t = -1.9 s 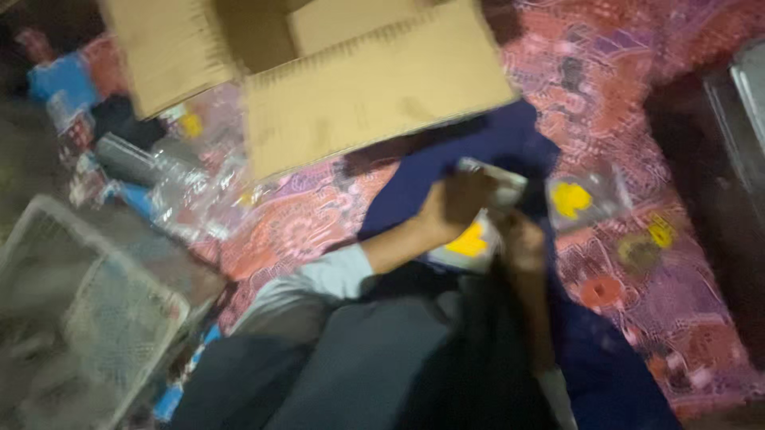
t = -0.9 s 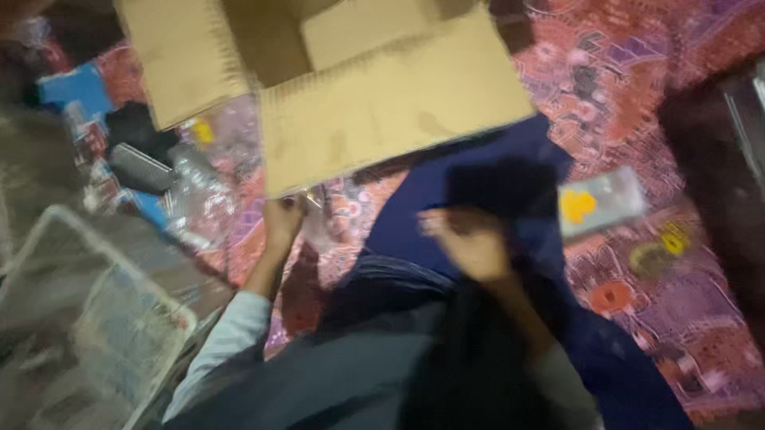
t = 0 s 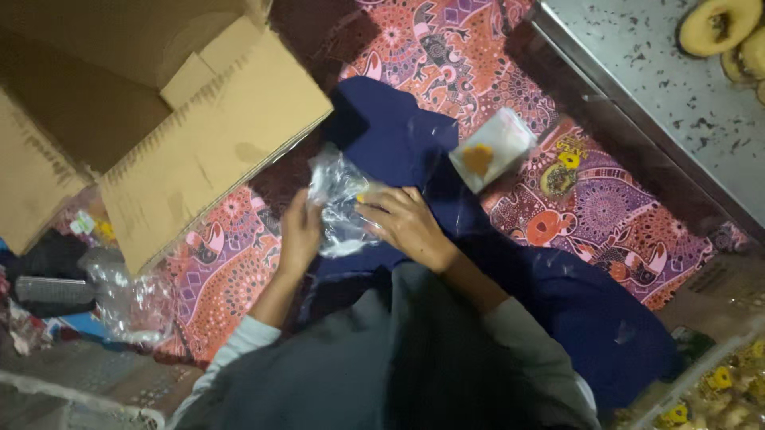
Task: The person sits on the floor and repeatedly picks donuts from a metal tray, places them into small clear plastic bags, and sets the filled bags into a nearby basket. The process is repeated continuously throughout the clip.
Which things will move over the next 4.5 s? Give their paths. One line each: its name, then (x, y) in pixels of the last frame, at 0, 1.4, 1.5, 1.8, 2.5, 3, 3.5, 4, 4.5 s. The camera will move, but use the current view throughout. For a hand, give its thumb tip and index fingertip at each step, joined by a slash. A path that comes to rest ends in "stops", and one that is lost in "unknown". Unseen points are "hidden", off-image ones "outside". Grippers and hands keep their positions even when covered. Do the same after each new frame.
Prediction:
small clear bag with yellow logo: (356, 205) (518, 194) (560, 184) (640, 141) (694, 22) outside outside (633, 31) (634, 49)
donut with chocolate sprinkles: (718, 24) (718, 24) (718, 24) (718, 24) (718, 24) outside (674, 73) (623, 47) (631, 58)
left hand: (319, 208)/(320, 203) (526, 169)/(526, 165) (528, 159)/(531, 155) (593, 141)/(598, 132) (636, 80)/(642, 36) outside outside outside (600, 131)/(577, 75)
right hand: (371, 232)/(366, 217) (545, 179)/(539, 165) (586, 167)/(582, 153) (614, 165)/(623, 150) (641, 82)/(656, 59) (676, 12)/(716, 26) (647, 79)/(701, 64) (590, 93)/(652, 54) (605, 98)/(650, 58)

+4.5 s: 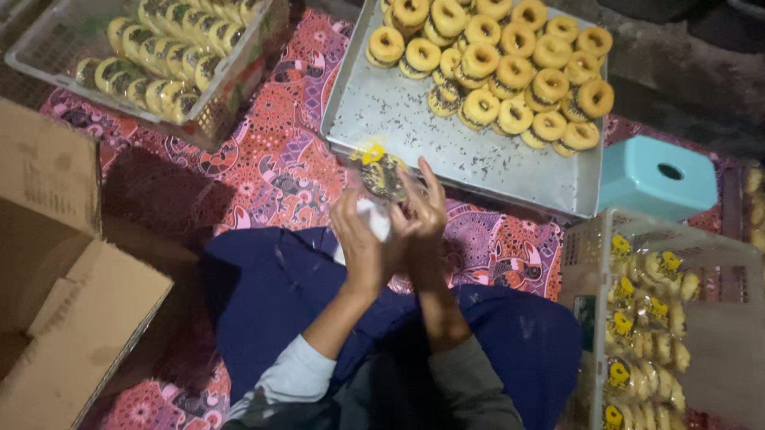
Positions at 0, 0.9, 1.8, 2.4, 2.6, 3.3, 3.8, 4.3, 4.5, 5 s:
small clear bag with yellow logo: (380, 173) (270, 328) (262, 335) (261, 306) (276, 307) (441, 238) (478, 265) stops
donut with chocolate sprinkles: (382, 178) (268, 339) (269, 341) (264, 312) (278, 312) (440, 239) (478, 265) stops
donut in a clear logo bag: (427, 229) (427, 229) (427, 229) (427, 229) (427, 229) (427, 229) (413, 255) (277, 333) (250, 337) (263, 323)
left hand: (403, 225)/(360, 198) (250, 303)/(256, 295) (217, 325)/(203, 317) (229, 314)/(236, 305) (256, 303)/(256, 305) (408, 259)/(401, 241) (403, 248)/(402, 246) (260, 293)/(265, 291) (229, 307)/(233, 308) (251, 314)/(259, 304)
right hand: (395, 200)/(402, 167) (273, 328)/(271, 321) (278, 318)/(269, 303) (277, 276)/(276, 283) (273, 271)/(277, 276) (440, 239)/(460, 229) (429, 281)/(448, 228) (274, 327)/(276, 292) (273, 314)/(276, 296) (271, 298)/(258, 284)

